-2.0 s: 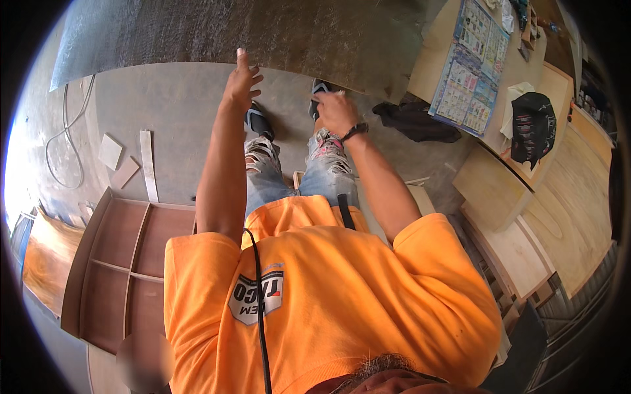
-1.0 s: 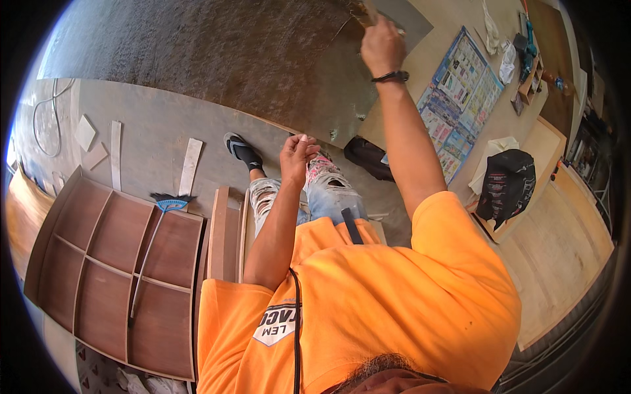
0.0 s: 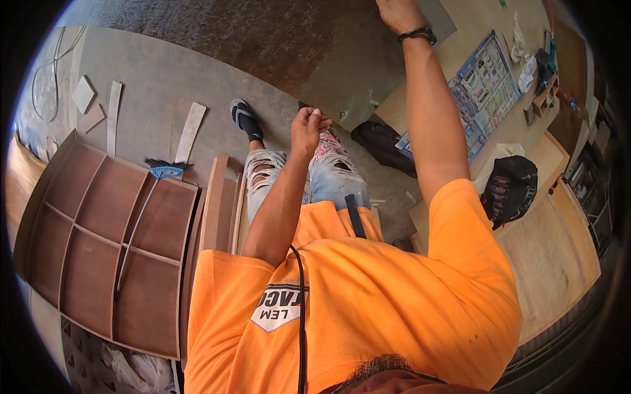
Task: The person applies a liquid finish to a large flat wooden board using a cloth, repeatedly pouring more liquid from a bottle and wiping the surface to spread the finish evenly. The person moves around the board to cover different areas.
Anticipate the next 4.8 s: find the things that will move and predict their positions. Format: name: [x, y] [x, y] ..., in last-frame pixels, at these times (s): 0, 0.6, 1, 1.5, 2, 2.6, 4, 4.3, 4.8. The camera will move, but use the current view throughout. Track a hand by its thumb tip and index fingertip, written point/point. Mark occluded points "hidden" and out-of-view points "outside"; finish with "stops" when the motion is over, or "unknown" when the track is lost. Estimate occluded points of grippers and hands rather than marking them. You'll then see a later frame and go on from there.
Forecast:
large dark laminate board: [251, 25] [255, 32] [251, 24] outside outside [251, 15] [251, 6] [279, 7] [289, 8]
flat yellowish spreader card: hidden [309, 56] [282, 101] [441, 46] [427, 21] hidden [412, 91] [433, 27] [433, 22]
left hand: [317, 110]/[321, 112] [292, 117]/[292, 120] [196, 53]/[207, 53] [276, 105]/[280, 102] [341, 132]/[343, 136] [335, 135]/[337, 136] [261, 140]/[265, 137] [326, 136]/[328, 134] [335, 132]/[340, 134]
right hand: outside [315, 68]/[316, 61] [286, 113]/[288, 106] [440, 55]/[439, 49] [418, 25]/[424, 24] outside [414, 103]/[407, 103] [431, 41]/[432, 33] [430, 31]/[431, 30]

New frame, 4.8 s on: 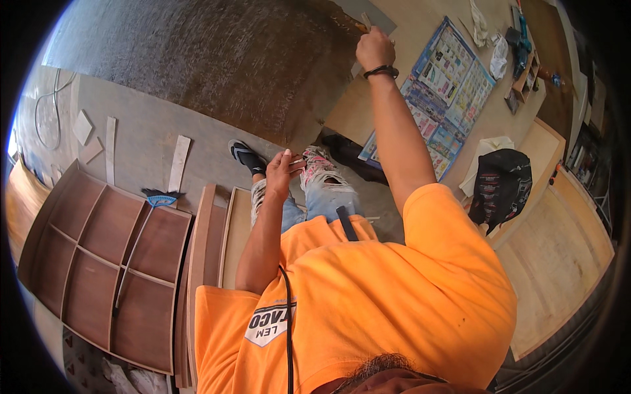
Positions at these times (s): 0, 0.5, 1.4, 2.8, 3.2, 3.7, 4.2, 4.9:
large dark laminate board: [212, 47] [213, 66] [216, 73] [224, 60] [228, 59] [224, 64] [219, 68] [226, 84]
flat yellowish spreader card: [367, 23] [316, 28] [268, 159] [335, 25] [355, 37] [346, 19] [342, 30] [335, 45]
left hand: [287, 151]/[295, 153] [287, 148]/[292, 150] [222, 187]/[224, 185] [297, 154]/[295, 153] [299, 152]/[296, 152] [299, 152]/[297, 152] [299, 153]/[299, 157] [287, 154]/[283, 153]
right hand: [364, 33]/[368, 32] [321, 35]/[320, 31] [275, 165]/[276, 159] [359, 26]/[344, 21] [358, 47]/[357, 42] [336, 27]/[341, 30] [336, 10]/[339, 14] [346, 55]/[341, 47]

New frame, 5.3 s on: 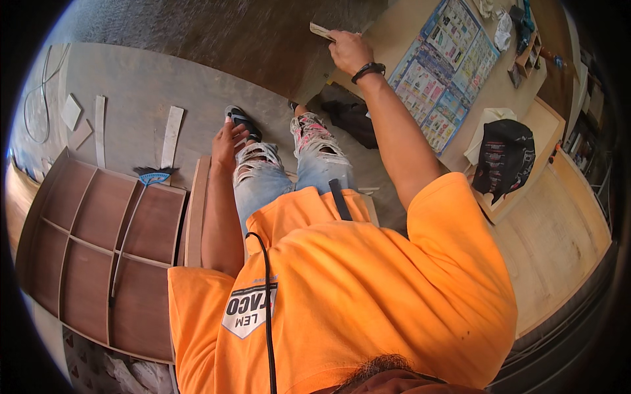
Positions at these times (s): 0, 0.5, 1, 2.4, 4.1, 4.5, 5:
large dark laminate board: [222, 28] [222, 28] [222, 28] [240, 35] [221, 17] [231, 13] [235, 21]
flat yellowish spreader card: [322, 33] [299, 83] [313, 106] outside outside outside [355, 9]
left hand: [229, 118]/[235, 124] [209, 138]/[216, 140] [207, 138]/[215, 138] [216, 64]/[223, 71] [211, 57]/[216, 69] [207, 61]/[213, 74] [211, 56]/[219, 67]
right hand: [331, 45]/[328, 34] [305, 97]/[305, 86] [322, 114]/[320, 108] outside [381, 11]/outside outside outside

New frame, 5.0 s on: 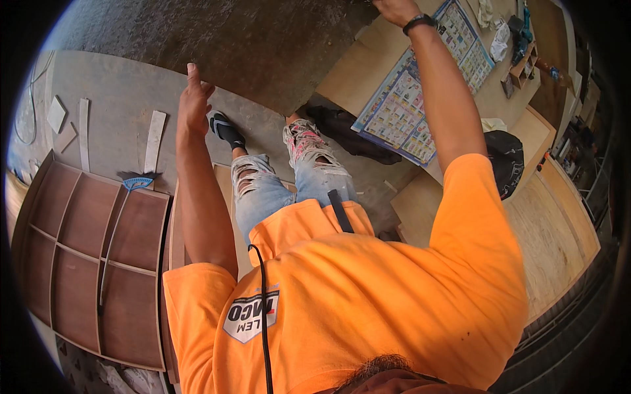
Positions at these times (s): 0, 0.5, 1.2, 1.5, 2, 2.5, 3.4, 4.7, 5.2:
large dark laminate board: [212, 34] [218, 28] [209, 23] [204, 13] [204, 15] [253, 36] [219, 22] outside outside
flat yellowish spreader card: [348, 17] [332, 45] [304, 117] [334, 123] outside outside [346, 78] outside hidden
left hand: [190, 66]/[200, 75] [196, 63]/[204, 69] [195, 62]/[200, 72] [192, 64]/[200, 74] [194, 63]/[200, 75] [191, 65]/[198, 76] [194, 65]/[200, 75] [90, 198]/[99, 204] [69, 199]/[75, 204]
right hand: outside [346, 57]/[338, 47] [313, 129]/[306, 117] [347, 132]/[338, 119] [350, 2]/outside outside [364, 87]/[351, 77] outside unknown

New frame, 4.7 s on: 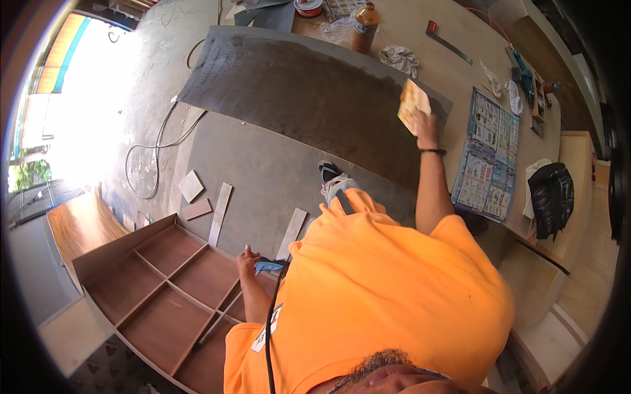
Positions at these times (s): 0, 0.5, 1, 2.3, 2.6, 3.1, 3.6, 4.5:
large dark laminate board: [311, 91] [311, 91] [311, 91] [311, 91] [311, 91] [325, 117] stops
flat yellowish spreader card: [413, 104] [297, 43] [226, 41] [310, 83] [401, 124] [388, 87] [416, 113] [413, 183]
left hand: [248, 246]/[254, 253] [223, 240]/[226, 247] [176, 112]/[181, 119] [195, 133]/[198, 140] [255, 143]/[257, 147] [349, 163]/[345, 174] [345, 158]/[341, 172] [340, 155]/[341, 171]
right hand: [414, 111]/[413, 109] [302, 47]/[302, 40] [228, 49]/[227, 39] [305, 97]/[310, 81] [396, 135]/[403, 121] [392, 94]/[385, 84] [428, 115]/[421, 112] [415, 192]/[411, 182]

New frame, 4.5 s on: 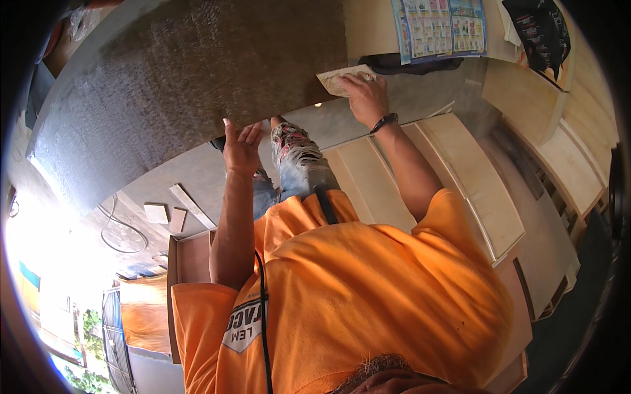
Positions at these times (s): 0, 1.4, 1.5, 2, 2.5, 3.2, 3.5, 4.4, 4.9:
large dark laminate board: [187, 69] [167, 60] [167, 60] [167, 60] [167, 60] [188, 60] [189, 65] [184, 58] [65, 77]
flat yellowish spreader card: [343, 80] [210, 18] [156, 53] [35, 133] [37, 204] [214, 199] [210, 181] [196, 162] [238, 234]
left hand: [224, 122]/[244, 123] [185, 214]/[200, 218] [192, 220]/[208, 226] [135, 249]/[146, 241] [128, 245]/[139, 241] [72, 44]/[73, 32] [98, 21]/[97, 15] [48, 97]/[53, 82] unknown
right hand: [354, 90]/[340, 79] [226, 37]/[212, 13] [177, 68]/[156, 47] [47, 140]/[34, 130] [48, 209]/[36, 204] [222, 207]/[238, 186] [215, 162]/[201, 162] [220, 135]/[203, 129] [291, 260]/[258, 183]

